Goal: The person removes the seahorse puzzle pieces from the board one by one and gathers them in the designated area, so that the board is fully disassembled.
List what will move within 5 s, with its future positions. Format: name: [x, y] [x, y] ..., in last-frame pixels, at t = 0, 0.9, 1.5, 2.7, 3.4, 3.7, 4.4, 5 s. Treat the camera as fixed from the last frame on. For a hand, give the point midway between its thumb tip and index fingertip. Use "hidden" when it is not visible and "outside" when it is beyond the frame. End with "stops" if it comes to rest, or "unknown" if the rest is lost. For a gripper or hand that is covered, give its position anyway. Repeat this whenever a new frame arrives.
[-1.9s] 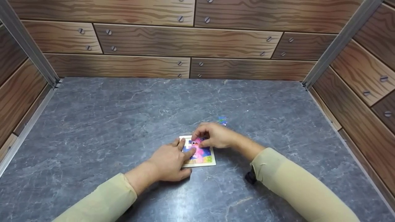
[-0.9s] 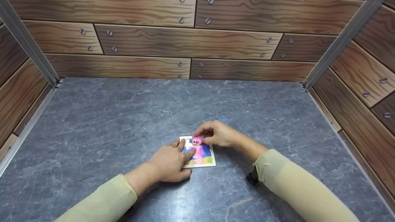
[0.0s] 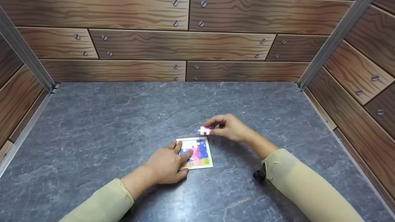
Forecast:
pink seahorse head puzzle piece: [205, 131] [225, 123] [231, 121] stops
right hand: [212, 132] [232, 124] [238, 122] [240, 122] [240, 122] [240, 123] [237, 118] [216, 129]

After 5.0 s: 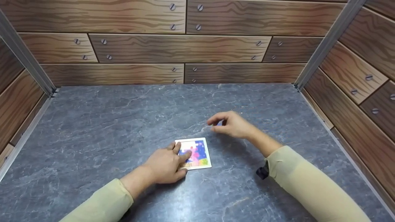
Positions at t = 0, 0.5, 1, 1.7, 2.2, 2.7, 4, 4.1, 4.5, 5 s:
right hand: [214, 130] [206, 143] [204, 146] stops

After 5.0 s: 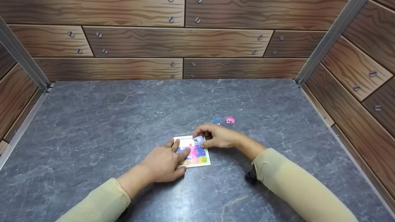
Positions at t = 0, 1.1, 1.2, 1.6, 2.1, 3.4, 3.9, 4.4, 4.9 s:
dark blue dotted puzzle piece: [199, 140] [199, 140] [199, 140] [199, 140] [198, 139] [220, 126] [232, 121] [238, 119] [243, 118]
right hand: [203, 144] [203, 143] [203, 143] [203, 142] [204, 140] [226, 128] [237, 124] [243, 121] [247, 119]

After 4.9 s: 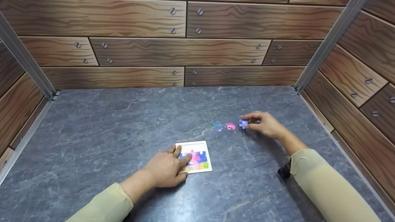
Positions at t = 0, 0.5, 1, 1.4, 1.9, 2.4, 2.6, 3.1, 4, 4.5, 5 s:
left hand: [196, 165] [196, 165] [196, 165] [196, 165] [196, 165] [196, 165] [195, 165] [196, 165] [196, 164] [195, 164] [192, 173]
right hand: [248, 125] [250, 126] [250, 127] [249, 128] [250, 128] [249, 128] [249, 129] [249, 128] [249, 125] [235, 130] [220, 137]

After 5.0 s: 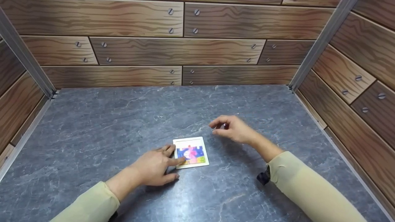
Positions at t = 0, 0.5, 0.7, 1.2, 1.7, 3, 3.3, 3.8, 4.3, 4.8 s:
right hand: [217, 132] [203, 140] [197, 144] [188, 151] stops

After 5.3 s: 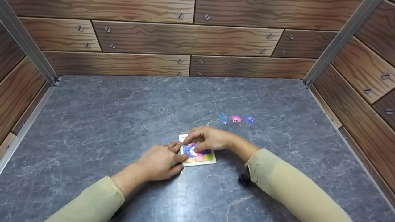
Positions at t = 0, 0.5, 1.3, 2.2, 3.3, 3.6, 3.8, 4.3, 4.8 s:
blue and white puzzle piece: [189, 150] [188, 149] [188, 149] [188, 147] [200, 134] [209, 131] [215, 130] [223, 130] [227, 130]
right hand: [195, 150] [195, 150] [195, 149] [196, 147] [208, 134] [217, 132] [222, 132] [231, 131] [235, 132]

